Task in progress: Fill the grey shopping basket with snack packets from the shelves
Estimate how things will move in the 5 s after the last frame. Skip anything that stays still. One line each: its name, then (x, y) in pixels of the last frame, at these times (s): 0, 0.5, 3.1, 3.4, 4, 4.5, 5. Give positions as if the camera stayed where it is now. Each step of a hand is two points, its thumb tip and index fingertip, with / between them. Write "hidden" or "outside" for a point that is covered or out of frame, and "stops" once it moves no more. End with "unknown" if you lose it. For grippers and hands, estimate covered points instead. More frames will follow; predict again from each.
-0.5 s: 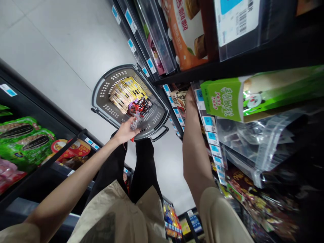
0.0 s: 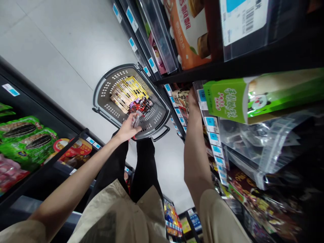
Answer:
bunch of red and clear snack packets: (138, 107) (138, 107) (138, 107) (138, 107) (137, 110) (135, 111) (145, 116)
left hand: (141, 128)/(139, 116) (136, 106)/(141, 109) (117, 123)/(118, 121) (118, 120)/(119, 117) (119, 119)/(121, 117) (119, 119)/(120, 118) (121, 118)/(122, 115)
right hand: (188, 84)/(183, 86) (136, 127)/(138, 118) (167, 102)/(165, 93) (144, 120)/(145, 116) (134, 114)/(139, 110) (134, 114)/(136, 112) (142, 119)/(144, 118)

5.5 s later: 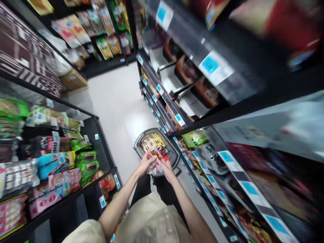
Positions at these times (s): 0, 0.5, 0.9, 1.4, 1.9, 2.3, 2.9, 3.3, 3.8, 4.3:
bunch of red and clear snack packets: (158, 158) (165, 212) (146, 209) (132, 198) (126, 213) (125, 212) (131, 225) (124, 214) (130, 216) (121, 233)
left hand: (157, 156)/(155, 150) (168, 231)/(164, 187) (142, 222)/(148, 185) (130, 199)/(138, 173) (128, 202)/(136, 172) (127, 192)/(135, 176) (125, 203)/(129, 172) (126, 201)/(126, 172) (125, 193)/(130, 180) (108, 238)/outside
right hand: (156, 159)/(155, 156) (166, 212)/(172, 191) (152, 222)/(163, 200) (154, 224)/(148, 229) (148, 232)/(154, 214) (139, 211)/(146, 194) (152, 233)/(151, 220) (120, 222)/(130, 204) (144, 214)/(147, 200) (142, 214)/(140, 203)

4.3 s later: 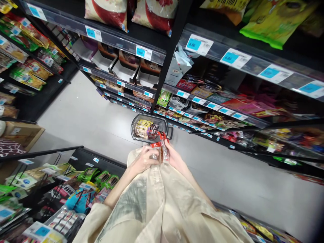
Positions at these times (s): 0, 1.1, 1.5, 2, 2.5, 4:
bunch of red and clear snack packets: (160, 149) (164, 150) (168, 151) (169, 151) (166, 151) (162, 149)
left hand: (157, 161)/(158, 164) (152, 151)/(158, 149) (163, 157)/(161, 147) (166, 163)/(167, 152) (162, 161)/(163, 145) (153, 144)/(152, 145)
right hand: (163, 140)/(160, 142) (166, 147)/(166, 145) (170, 147)/(168, 147) (169, 147)/(168, 147) (170, 149)/(166, 147) (162, 149)/(161, 147)

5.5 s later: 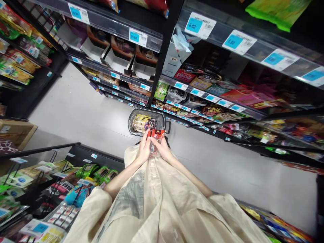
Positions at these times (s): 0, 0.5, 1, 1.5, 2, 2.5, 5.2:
bunch of red and clear snack packets: (155, 141) (151, 143) (147, 145) (152, 149) (161, 138) (165, 125) hidden
left hand: (150, 136)/(151, 129) (147, 134)/(148, 133) (145, 135)/(148, 130) (155, 144)/(149, 145) (164, 141)/(164, 137) (162, 123)/(162, 122) (152, 131)/(153, 131)
right hand: (151, 137)/(154, 133) (145, 144)/(147, 139) (142, 148)/(144, 145) (147, 158)/(151, 153) (164, 144)/(164, 141) (167, 127)/(167, 126) (153, 132)/(154, 131)

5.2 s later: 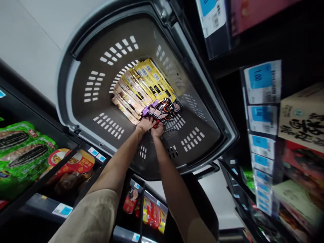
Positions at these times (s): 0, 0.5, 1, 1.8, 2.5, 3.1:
bunch of red and clear snack packets: (153, 123) (153, 118) (155, 154) hidden hidden hidden
left hand: (151, 123)/(153, 122) (150, 126)/(150, 127) (145, 157)/(147, 146) unknown
right hand: (152, 125)/(156, 121) (155, 121)/(154, 123) (176, 137)/(176, 136) unknown

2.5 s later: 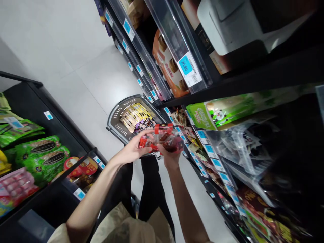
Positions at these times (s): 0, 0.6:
left hand: (153, 149)/(155, 132) (160, 135)/(163, 140)

